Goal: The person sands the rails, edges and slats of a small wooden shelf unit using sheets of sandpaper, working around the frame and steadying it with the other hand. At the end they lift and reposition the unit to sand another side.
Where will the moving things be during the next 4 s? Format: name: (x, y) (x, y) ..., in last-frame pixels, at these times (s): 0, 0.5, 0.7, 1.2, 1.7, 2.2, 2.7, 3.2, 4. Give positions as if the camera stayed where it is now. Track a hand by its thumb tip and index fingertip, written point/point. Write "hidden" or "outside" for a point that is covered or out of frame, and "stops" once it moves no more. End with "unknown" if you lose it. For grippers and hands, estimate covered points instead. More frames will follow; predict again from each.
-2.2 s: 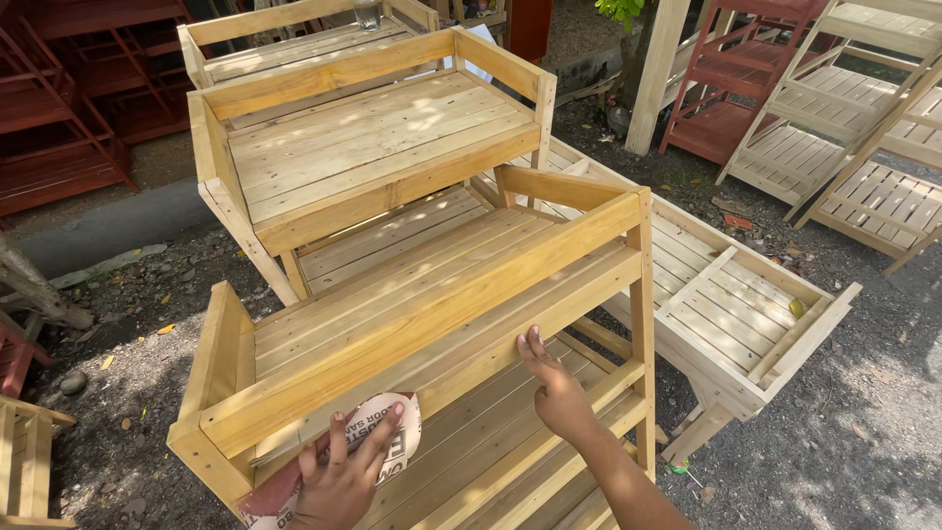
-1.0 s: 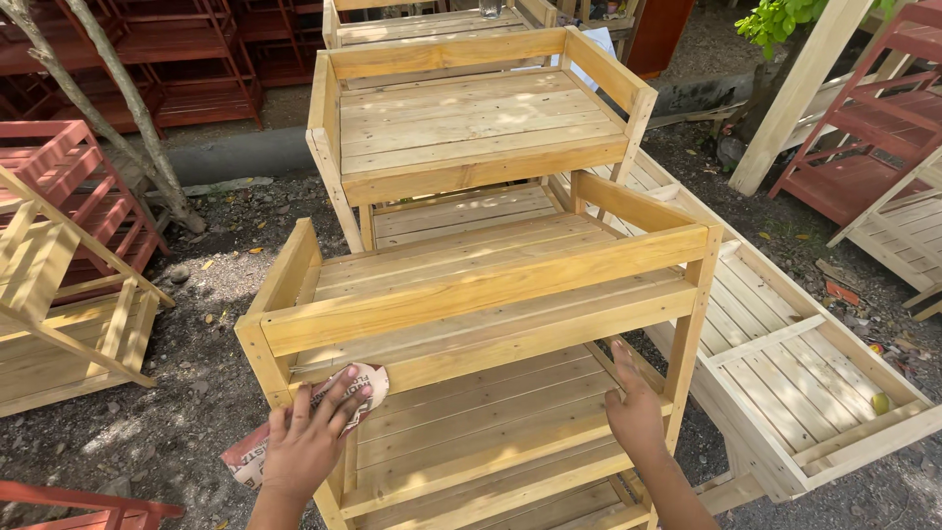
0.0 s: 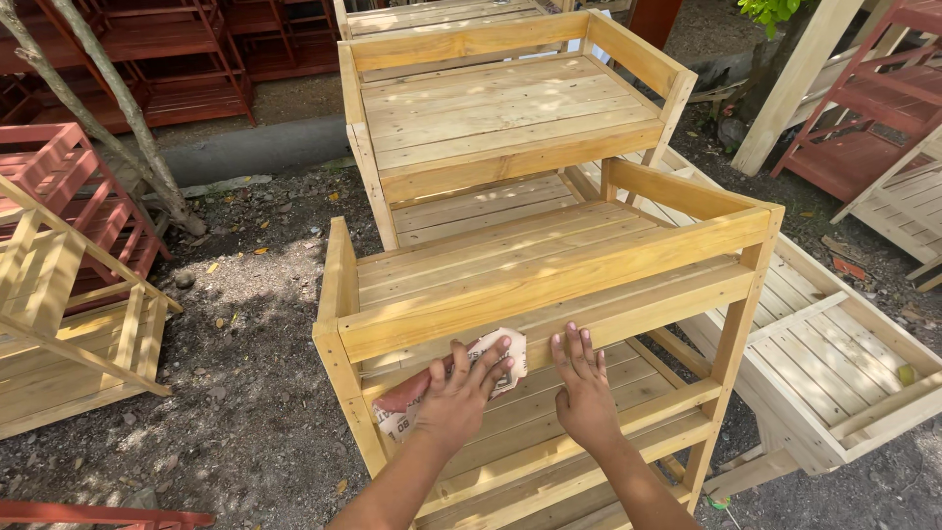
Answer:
reddish-brown sandpaper sheet with printed back: (456, 380) (377, 424) (491, 383) (456, 397) (597, 340) (489, 370) (660, 340) (705, 361) (689, 274)
left hand: (475, 390)/(501, 356) (406, 428)/(440, 395) (513, 389)/(542, 356) (485, 409)/(499, 377) (620, 348)/(641, 321) (525, 376)/(540, 345) (686, 349)/(670, 336) (700, 332)/(689, 336) (646, 246)/(615, 259)
right hand: (568, 389)/(557, 336) (607, 373)/(598, 314) (625, 372)/(604, 319) (679, 352)/(694, 301) (700, 364)/(700, 310) (658, 353)/(662, 301) (706, 332)/(685, 320) (722, 342)/(700, 346) (646, 280)/(671, 239)

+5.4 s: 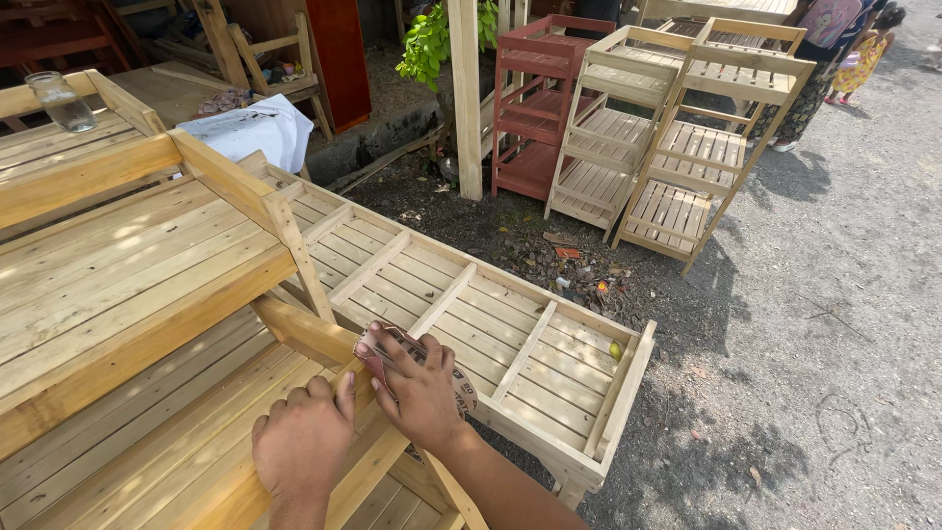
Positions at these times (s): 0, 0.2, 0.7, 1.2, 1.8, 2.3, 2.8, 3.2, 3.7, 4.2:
reddish-brown sandpaper sheet with printed back: (417, 368) (423, 379) (461, 407) (461, 398) (471, 410) (463, 400) (488, 433) (430, 400) (392, 340) (405, 356)
left hand: (344, 379)/(315, 409) (346, 379)/(316, 409) (350, 373)/(322, 403) (357, 366)/(330, 392) (358, 367)/(329, 395) (352, 367)/(322, 394) (350, 366)/(321, 399) (345, 369)/(318, 398) stops
right hand: (378, 383)/(360, 348) (389, 399)/(369, 366) (417, 431)/(397, 403) (417, 421)/(391, 396) (426, 426)/(401, 400) (414, 420)/(387, 389) (446, 432)/(445, 408) (407, 412)/(404, 379) (352, 355)/(349, 318) (365, 368)/(360, 332)

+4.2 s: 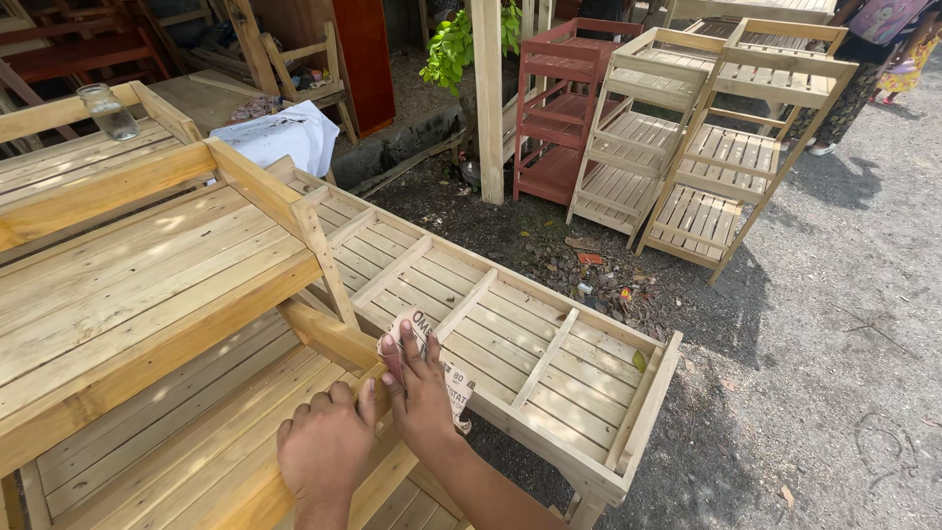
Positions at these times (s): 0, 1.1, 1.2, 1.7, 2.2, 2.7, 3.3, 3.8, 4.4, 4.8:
reddish-brown sandpaper sheet with printed back: (427, 365) (440, 390) (438, 378) (465, 462) (458, 449) (452, 413) (434, 363) (441, 366) (434, 341) (433, 334)
right hand: (387, 377)/(383, 340) (400, 399)/(401, 360) (392, 384)/(388, 346) (424, 456)/(423, 419) (449, 447)/(449, 414) (432, 402)/(430, 397) (425, 355)/(421, 370) (411, 338)/(408, 348) (372, 340)/(403, 353) (370, 350)/(392, 356)

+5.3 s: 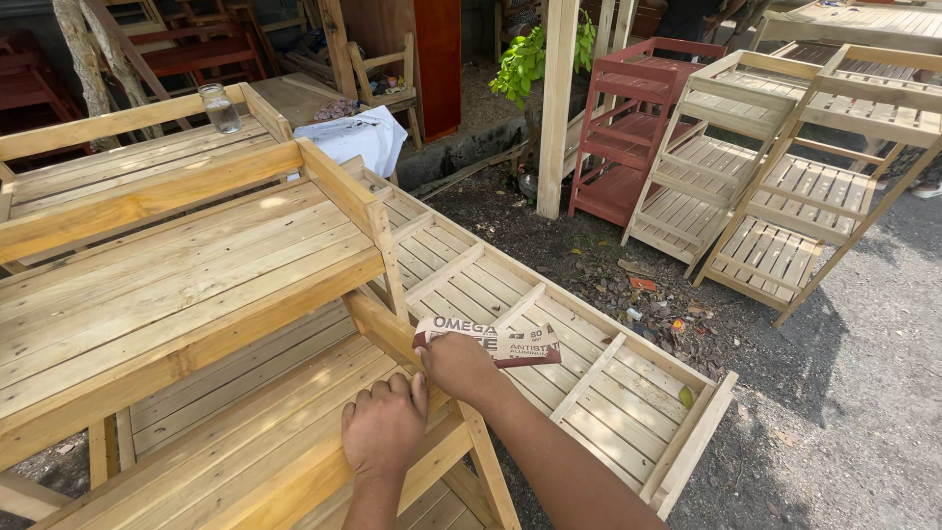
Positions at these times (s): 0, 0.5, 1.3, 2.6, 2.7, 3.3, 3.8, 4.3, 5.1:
reddish-brown sandpaper sheet with printed back: (487, 342) (487, 345) (480, 348) (501, 356) (487, 345) (493, 322) (504, 344) (497, 354) (487, 347)
left hand: (419, 379)/(398, 400) (413, 380)/(391, 404) (399, 382)/(378, 408) (413, 381)/(392, 404) (415, 380)/(394, 402) (421, 374)/(401, 394) (418, 380)/(398, 403) (411, 381)/(392, 403) (410, 384)/(390, 408)
right hand: (419, 356)/(436, 365) (420, 363)/(437, 368) (409, 361)/(425, 365) (440, 366)/(458, 371) (425, 349)/(447, 363) (484, 323)/(507, 345) (433, 366)/(439, 360) (433, 374)/(448, 377) (418, 377)/(426, 369)

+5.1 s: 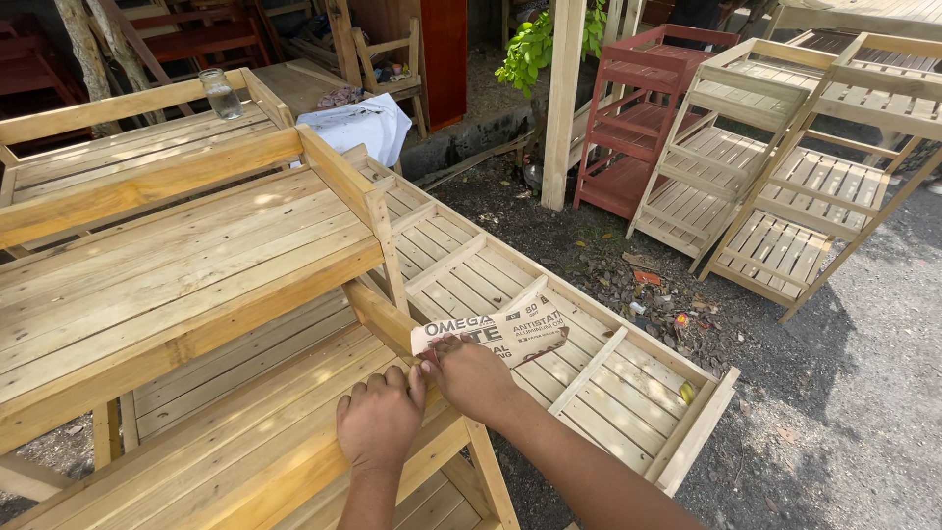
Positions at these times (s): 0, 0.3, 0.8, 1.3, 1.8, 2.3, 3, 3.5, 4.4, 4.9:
reddish-brown sandpaper sheet with printed back: (490, 334) (481, 328) (477, 328) (480, 332) (482, 334) (483, 341) (476, 337) (473, 334) (466, 330) (462, 331)
left hand: (413, 370)/(393, 393) (413, 370)/(392, 393) (403, 371)/(391, 390) (400, 373)/(389, 391) (397, 372)/(388, 390) (393, 374)/(382, 394) (385, 373)/(375, 394) stops
right hand: (421, 363)/(429, 355) (415, 348)/(429, 358) (415, 350)/(427, 352) (414, 359)/(424, 354) (416, 363)/(425, 354) (417, 371)/(427, 365) (410, 342)/(424, 352) (409, 351)/(420, 356) (402, 356)/(409, 347) (401, 357)/(414, 355)

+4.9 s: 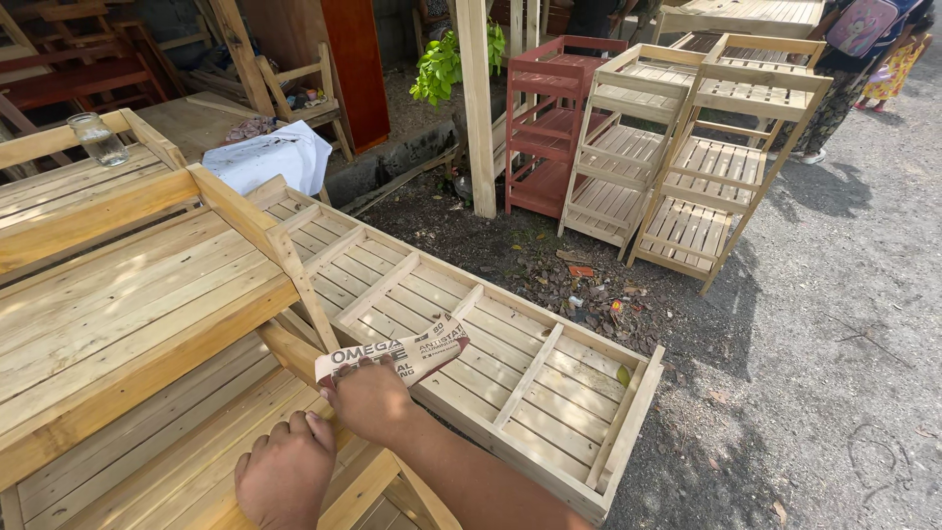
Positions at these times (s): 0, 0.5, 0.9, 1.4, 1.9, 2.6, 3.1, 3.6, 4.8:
reddish-brown sandpaper sheet with printed back: (391, 358) (388, 358) (386, 356) (433, 376) (422, 394) (384, 370) (393, 365) (381, 370) (422, 391)
left hand: (307, 414)/(299, 441) (304, 418)/(298, 443) (303, 416)/(297, 443) (310, 410)/(305, 436) (324, 407)/(315, 428) (323, 411)/(316, 433) (320, 413)/(311, 436) (317, 416)/(310, 439) (315, 424)/(303, 430)
right hand: (328, 396)/(344, 391) (321, 397)/(340, 396) (322, 402)/(338, 400) (371, 362)/(403, 375) (398, 354)/(404, 377) (368, 357)/(355, 366) (338, 367)/(363, 380) (354, 367)/(365, 377) (386, 453)/(370, 418)

